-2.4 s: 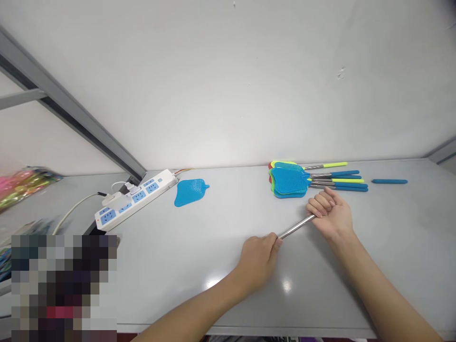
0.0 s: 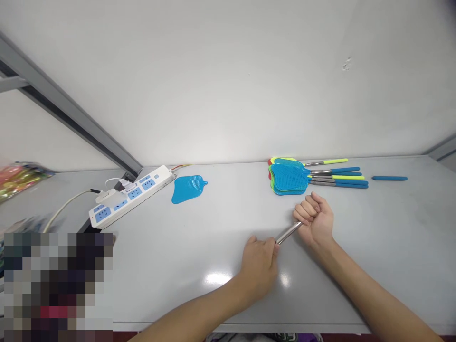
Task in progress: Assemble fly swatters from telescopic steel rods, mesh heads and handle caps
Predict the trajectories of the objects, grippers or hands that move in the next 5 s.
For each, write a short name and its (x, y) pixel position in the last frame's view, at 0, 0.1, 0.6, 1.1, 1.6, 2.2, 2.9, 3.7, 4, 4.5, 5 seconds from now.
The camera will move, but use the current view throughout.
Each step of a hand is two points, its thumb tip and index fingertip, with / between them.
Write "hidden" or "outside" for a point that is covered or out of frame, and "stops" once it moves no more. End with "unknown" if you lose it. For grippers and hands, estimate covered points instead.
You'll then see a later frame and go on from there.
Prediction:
telescopic steel rod: (291, 231) (290, 230) (292, 225) (274, 205) (273, 202) (274, 202) (276, 196) (278, 195) (281, 195) (285, 202) (288, 204)
blue mesh swatter head: (188, 188) (188, 188) (188, 188) (188, 188) (187, 187) (204, 186) (224, 188) (225, 187) (227, 197) (229, 210) (234, 211)
left hand: (275, 245)/(274, 259) (275, 245)/(274, 259) (278, 239)/(276, 253) (252, 210)/(255, 216) (198, 189)/(182, 186) (204, 187)/(194, 182) (216, 189)/(221, 184) (218, 190)/(223, 183) (228, 197)/(234, 192) (234, 208)/(239, 198) (239, 204)/(244, 198)
right hand: (313, 194)/(318, 212) (313, 194)/(318, 212) (312, 187)/(320, 202) (296, 191)/(287, 200) (294, 194)/(286, 197) (295, 194)/(288, 197) (300, 193)/(293, 194) (301, 193)/(295, 195) (304, 193)/(301, 197) (306, 193)/(304, 199) (308, 195)/(310, 202)

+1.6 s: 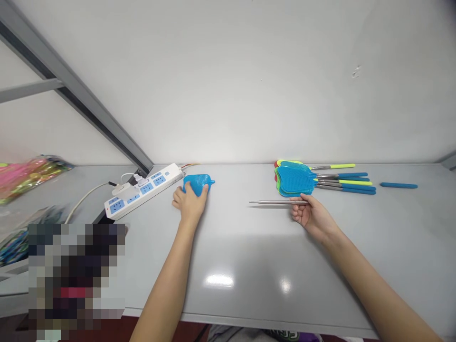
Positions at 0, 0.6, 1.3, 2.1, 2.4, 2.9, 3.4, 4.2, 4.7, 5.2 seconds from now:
telescopic steel rod: (279, 202) (280, 202) (283, 197) (284, 196) (287, 196) (291, 203) (294, 205) (312, 213) (311, 213) (310, 206)
blue mesh swatter head: (197, 184) (213, 184) (233, 185) (234, 184) (236, 194) (238, 206) (242, 208) (255, 218) stops
left hand: (207, 186)/(191, 183) (212, 185)/(203, 179) (224, 186)/(229, 182) (227, 187)/(232, 182) (236, 195)/(241, 190) (242, 205)/(246, 197) (247, 202)/(251, 197) (260, 211)/(261, 205) (259, 211)/(260, 206) (257, 207)/(259, 203)
right hand: (300, 195)/(293, 198) (301, 195)/(294, 198) (306, 195)/(299, 196) (308, 195)/(301, 196) (310, 195)/(307, 198) (312, 195)/(311, 200) (315, 197)/(316, 204) (333, 199)/(330, 212) (331, 202)/(329, 214) (332, 191)/(332, 203)

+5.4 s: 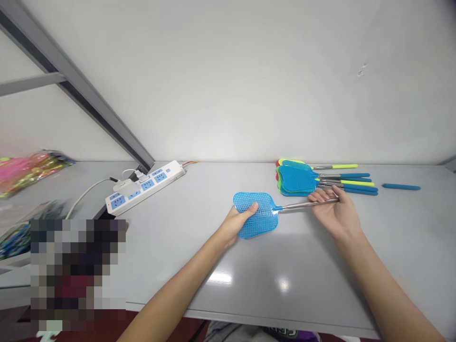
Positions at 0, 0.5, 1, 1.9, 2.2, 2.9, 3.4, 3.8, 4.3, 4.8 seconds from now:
telescopic steel rod: (311, 204) (316, 214) (315, 215) (317, 210) (325, 209) (306, 216) (317, 218) (312, 216) (309, 223) (309, 227)
blue mesh swatter head: (256, 214) (258, 220) (258, 220) (264, 219) (273, 221) (258, 233) (262, 245) (255, 242) (274, 289) (274, 296)
left hand: (259, 206)/(262, 203) (264, 211)/(263, 206) (263, 211)/(264, 207) (262, 207)/(269, 208) (255, 203)/(249, 194) (282, 259)/(279, 212) (285, 270)/(280, 238) (283, 241)/(274, 237) (294, 257)/(279, 265) (289, 263)/(280, 268)
right hand: (333, 188)/(336, 199) (336, 198)/(338, 214) (334, 200)/(337, 215) (336, 194)/(343, 205) (343, 194)/(351, 204) (321, 194)/(328, 207) (332, 192)/(337, 211) (328, 193)/(332, 212) (318, 192)/(325, 210) (315, 195)/(324, 214)

